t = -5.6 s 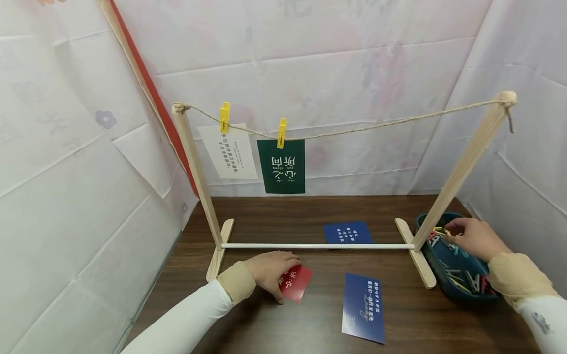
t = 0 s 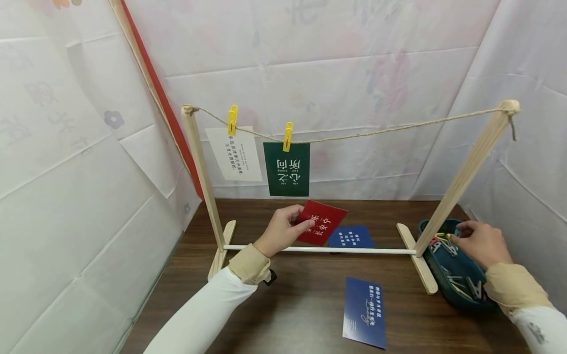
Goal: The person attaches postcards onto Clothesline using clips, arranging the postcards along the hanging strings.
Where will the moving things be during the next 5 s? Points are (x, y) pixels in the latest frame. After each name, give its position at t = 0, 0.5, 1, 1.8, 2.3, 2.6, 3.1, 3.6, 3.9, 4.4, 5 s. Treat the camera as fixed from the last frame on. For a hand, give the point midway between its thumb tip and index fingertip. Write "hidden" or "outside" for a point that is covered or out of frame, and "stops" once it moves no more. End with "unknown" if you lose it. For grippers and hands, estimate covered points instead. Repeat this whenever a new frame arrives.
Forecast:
red postcard: (320, 222) (323, 218) (327, 213) (328, 204) (328, 199) (328, 196) (331, 193) (330, 189) (332, 188) (333, 185) (335, 180)
light blue clothespin: hidden hidden hidden (447, 226) (444, 219) (438, 214) (429, 207) (415, 197) (410, 190) (397, 175) (383, 155)
left hand: (307, 221) (311, 214) (313, 209) (314, 200) (314, 194) (315, 192) (316, 188) (317, 186) (318, 184) (320, 180) (322, 175)
right hand: (452, 235) (450, 235) (448, 235) (441, 229) (437, 221) (432, 216) (424, 206) (413, 195) (407, 187) (395, 172) (382, 152)

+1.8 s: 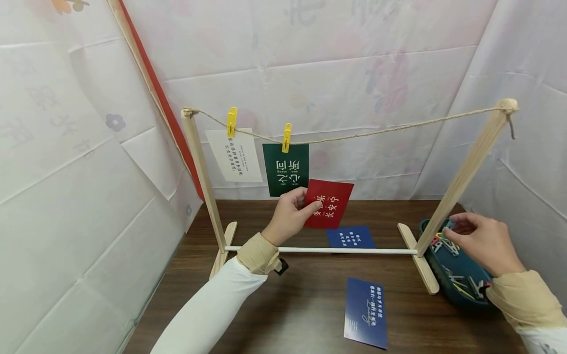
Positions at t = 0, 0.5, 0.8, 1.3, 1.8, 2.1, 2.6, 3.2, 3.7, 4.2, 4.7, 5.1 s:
red postcard: (328, 205) (328, 199) (328, 196) (330, 193) (330, 190) (331, 189) (332, 186) (334, 181) (335, 178) (336, 176) (338, 175) (340, 172)
light blue clothespin: (447, 225) (444, 218) (438, 214) (428, 206) (415, 197) (409, 190) (395, 175) (381, 155) (375, 140) (366, 133) (354, 134) (348, 134)
left hand: (314, 200) (314, 195) (314, 192) (316, 189) (317, 186) (317, 185) (319, 180) (321, 176) (322, 173) (323, 172) (325, 170) (327, 167)
right hand: (442, 228) (437, 221) (432, 215) (424, 206) (412, 194) (406, 186) (393, 172) (381, 152) (376, 138) (366, 131) (354, 132) (346, 125)

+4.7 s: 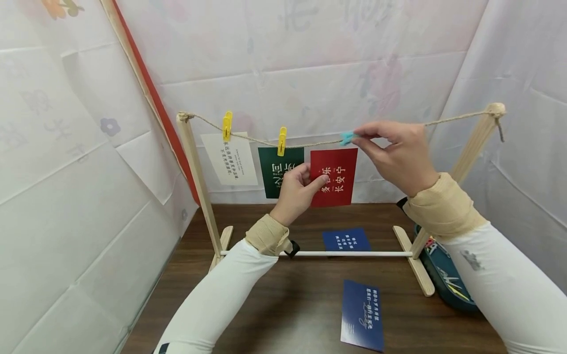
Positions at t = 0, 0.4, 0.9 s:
right hand: (348, 135) (340, 128) (333, 130)

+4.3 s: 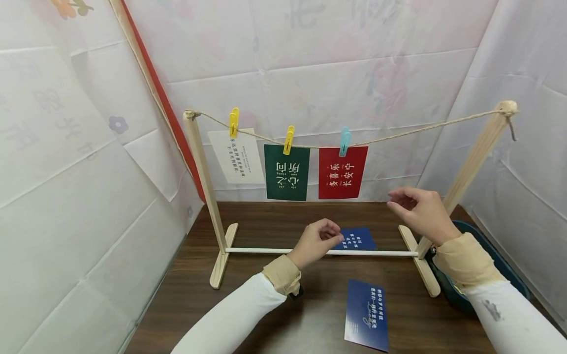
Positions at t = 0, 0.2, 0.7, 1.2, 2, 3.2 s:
left hand: (335, 237) (337, 245) (345, 263) (353, 285) (354, 305) (353, 305)
right hand: (383, 202) (386, 207) (395, 218) (402, 227) (414, 238) (443, 241)

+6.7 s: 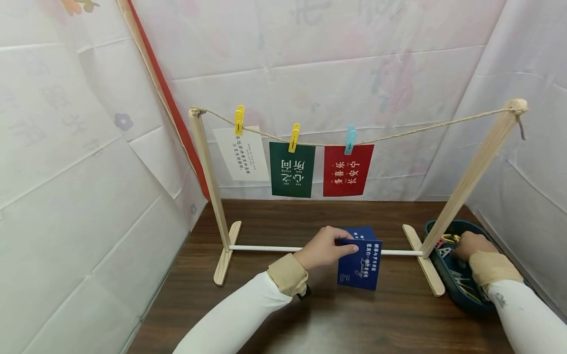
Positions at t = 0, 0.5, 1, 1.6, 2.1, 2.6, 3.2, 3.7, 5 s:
navy postcard with Lucky lettering: (360, 265) (361, 256) (365, 248) (367, 238) (370, 225) (370, 218) (374, 212) (379, 205) (387, 189)
gray clothespin: hidden hidden hidden hidden hidden hidden (467, 224) (462, 215) (457, 189)
left hand: (350, 250) (351, 242) (354, 233) (357, 223) (357, 212) (359, 203) (363, 197) (368, 189) (376, 172)

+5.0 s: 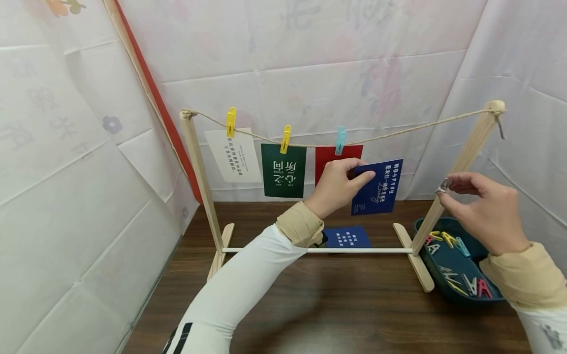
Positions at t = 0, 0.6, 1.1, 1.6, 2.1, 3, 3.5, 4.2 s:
navy postcard with Lucky lettering: (377, 188) (378, 184) (381, 180) (383, 175) stops
gray clothespin: (443, 187) (438, 179) (435, 168) (426, 155) (420, 146) (400, 133) (397, 133) (394, 139)
left hand: (366, 172) (368, 168) (372, 165) (374, 160) (377, 158) (377, 156) stops
right hand: (439, 188) (440, 180) (436, 170) (427, 159) (420, 151) (399, 136) (398, 127) (392, 129)

